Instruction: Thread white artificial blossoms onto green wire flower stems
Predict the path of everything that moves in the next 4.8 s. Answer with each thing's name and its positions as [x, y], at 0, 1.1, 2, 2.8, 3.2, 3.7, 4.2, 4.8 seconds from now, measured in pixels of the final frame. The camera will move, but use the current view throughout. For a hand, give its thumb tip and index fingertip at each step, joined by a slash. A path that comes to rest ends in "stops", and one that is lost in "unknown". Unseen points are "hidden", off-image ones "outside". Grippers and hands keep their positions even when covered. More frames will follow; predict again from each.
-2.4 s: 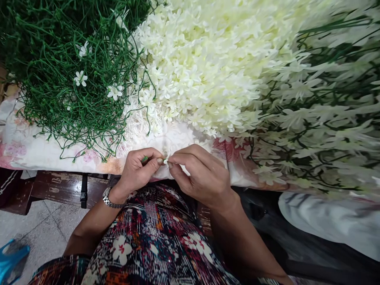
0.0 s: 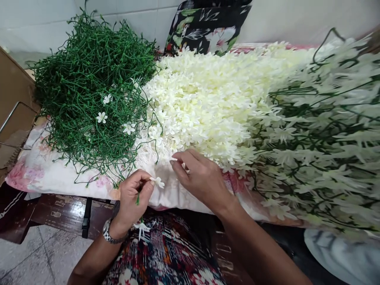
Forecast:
green wire stem: [138, 199] [154, 200] [166, 211] [142, 190] [148, 198] [171, 207] [171, 208] [181, 200]
white blossom with stamens: [142, 228] [154, 223] [161, 224] [148, 226] [152, 231] [166, 233] [170, 233] [165, 228]
white artificial blossom: [158, 182] [172, 180] [176, 180] [177, 183] [178, 185] [177, 219] [191, 206] [198, 207]
left hand: [152, 181]/[153, 185] [165, 181]/[166, 185] [170, 187]/[175, 189] [172, 183]/[170, 184] [174, 186]/[175, 187] [177, 189]/[181, 193] [184, 195]/[189, 202] [182, 200]/[191, 200]
right hand: [176, 162]/[173, 162] [197, 185]/[195, 191] [184, 185]/[182, 189] [181, 188]/[183, 177] [187, 188]/[183, 185] [186, 221]/[178, 218] [194, 204]/[190, 200] [202, 206]/[198, 202]

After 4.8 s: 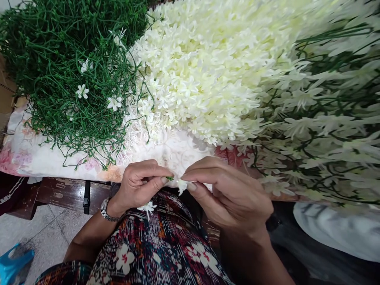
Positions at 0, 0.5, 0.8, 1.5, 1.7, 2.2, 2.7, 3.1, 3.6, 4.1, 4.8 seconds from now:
green wire stem: [166, 180] [168, 183] [168, 181] [170, 182] [169, 181] [165, 180] [158, 196] [153, 194] [146, 182] [149, 181] [153, 182]
white blossom with stamens: [147, 207] [151, 212] [151, 212] [151, 212] [151, 212] [146, 208] [148, 217] [146, 217] [142, 212] [145, 212] [145, 212]
white artificial blossom: [182, 186] [178, 185] [177, 185] [177, 187] [176, 186] [183, 190] [179, 189] [177, 187] [173, 179] [174, 177] [177, 173]
left hand: [168, 180]/[177, 179] [165, 180]/[178, 181] [165, 180]/[176, 182] [165, 178]/[173, 181] [166, 179]/[172, 182] [167, 180]/[174, 181] [179, 187]/[180, 189] [176, 187]/[178, 187] [169, 179]/[171, 178] [172, 178]/[171, 177] [173, 177]/[173, 175]
right hand: [187, 184]/[182, 181] [184, 185]/[181, 185] [180, 188]/[177, 184] [185, 191]/[177, 184] [184, 193]/[177, 184] [186, 191]/[183, 186] [182, 192]/[181, 183] [180, 192]/[183, 177] [175, 186]/[173, 177] [170, 186]/[174, 175] [179, 177]/[180, 178]

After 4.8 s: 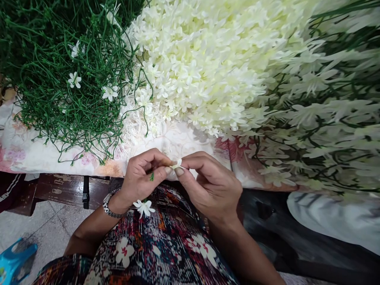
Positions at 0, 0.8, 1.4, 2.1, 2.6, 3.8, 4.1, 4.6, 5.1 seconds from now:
green wire stem: [152, 177] [171, 172] [168, 169] [163, 168] [155, 169] [161, 168] [160, 168] [163, 164] [148, 159]
white blossom with stamens: [144, 207] [151, 217] [146, 216] [146, 210] [137, 206] [145, 208] [149, 207] [151, 207] [153, 195]
white artificial blossom: [177, 166] [183, 170] [177, 167] [170, 165] [164, 165] [166, 166] [164, 166] [172, 165] [167, 158]
left hand: [172, 170]/[173, 168] [174, 177]/[183, 174] [167, 169]/[173, 175] [166, 169]/[168, 178] [162, 166]/[163, 174] [162, 168]/[166, 175] [162, 167]/[158, 180] [161, 166]/[168, 164] [159, 158]/[165, 158]
right hand: [178, 170]/[179, 171] [186, 176]/[186, 176] [183, 171]/[181, 173] [177, 170]/[174, 172] [171, 173]/[170, 166] [173, 170]/[166, 169] [171, 169]/[164, 170] [178, 167]/[173, 167] [182, 164]/[177, 160]

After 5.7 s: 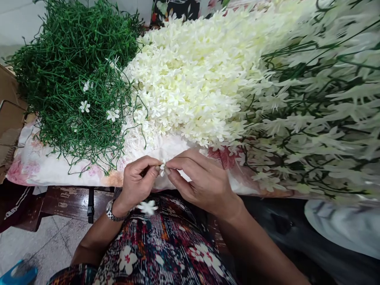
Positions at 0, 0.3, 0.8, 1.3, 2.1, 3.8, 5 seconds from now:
white blossom with stamens: [147, 207] [151, 203] [152, 196] [149, 197] [150, 198] hidden hidden
left hand: [159, 168]/[164, 169] [159, 168]/[164, 171] [156, 167]/[161, 171] [155, 166]/[159, 170] [156, 166]/[161, 170] [134, 162]/[139, 156] [134, 163]/[141, 158]
right hand: [172, 171]/[168, 171] [172, 169]/[168, 170] [167, 165]/[163, 167] [164, 166]/[161, 166] [168, 165]/[165, 169] [225, 149]/[223, 139] [154, 143]/[158, 144]

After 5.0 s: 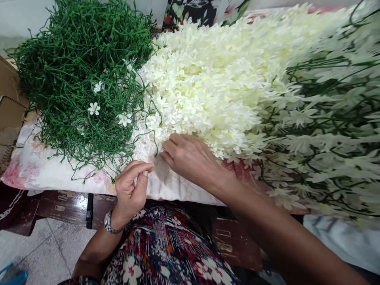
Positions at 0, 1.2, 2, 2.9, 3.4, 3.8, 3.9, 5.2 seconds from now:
green wire stem: [154, 140] [151, 135] [151, 146] [171, 190] [172, 189] [167, 187] [166, 186] [190, 194]
left hand: [147, 173]/[156, 167] [146, 176]/[156, 169] [139, 171]/[142, 159] [163, 175]/[162, 178] [176, 186]/[173, 186] [172, 187]/[172, 185] [172, 186]/[173, 186] [197, 182]/[201, 184]
right hand: [166, 150]/[170, 152] [160, 148]/[164, 152] [168, 160]/[168, 163] [177, 201]/[172, 193] [182, 201]/[177, 196] [203, 155]/[200, 158] [201, 156]/[199, 159] [204, 181]/[202, 181]

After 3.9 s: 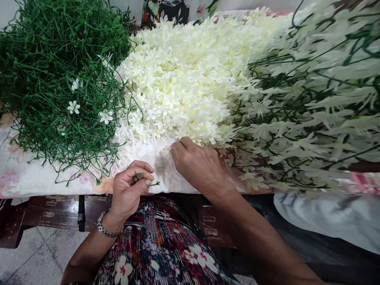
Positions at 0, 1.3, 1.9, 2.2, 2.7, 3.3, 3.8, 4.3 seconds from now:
green wire stem: [146, 180] [169, 185] [167, 188] [167, 190] [164, 192] [164, 205] [158, 203] [153, 192]
white plastic stamen: hidden [182, 169] [178, 173] [180, 175] [178, 181] [176, 192] [169, 185] [163, 176]
left hand: [153, 180]/[154, 180] [177, 174]/[180, 175] [178, 174]/[174, 176] [178, 177]/[174, 178] [176, 183]/[175, 182] [168, 197]/[167, 201] [167, 189]/[163, 194] [164, 177]/[164, 179]
right hand: [180, 149]/[179, 153] [182, 172]/[181, 172] [179, 179]/[178, 174] [181, 179]/[180, 179] [179, 185]/[177, 186] [180, 199]/[182, 204] [179, 192]/[180, 196] [195, 166]/[195, 162]

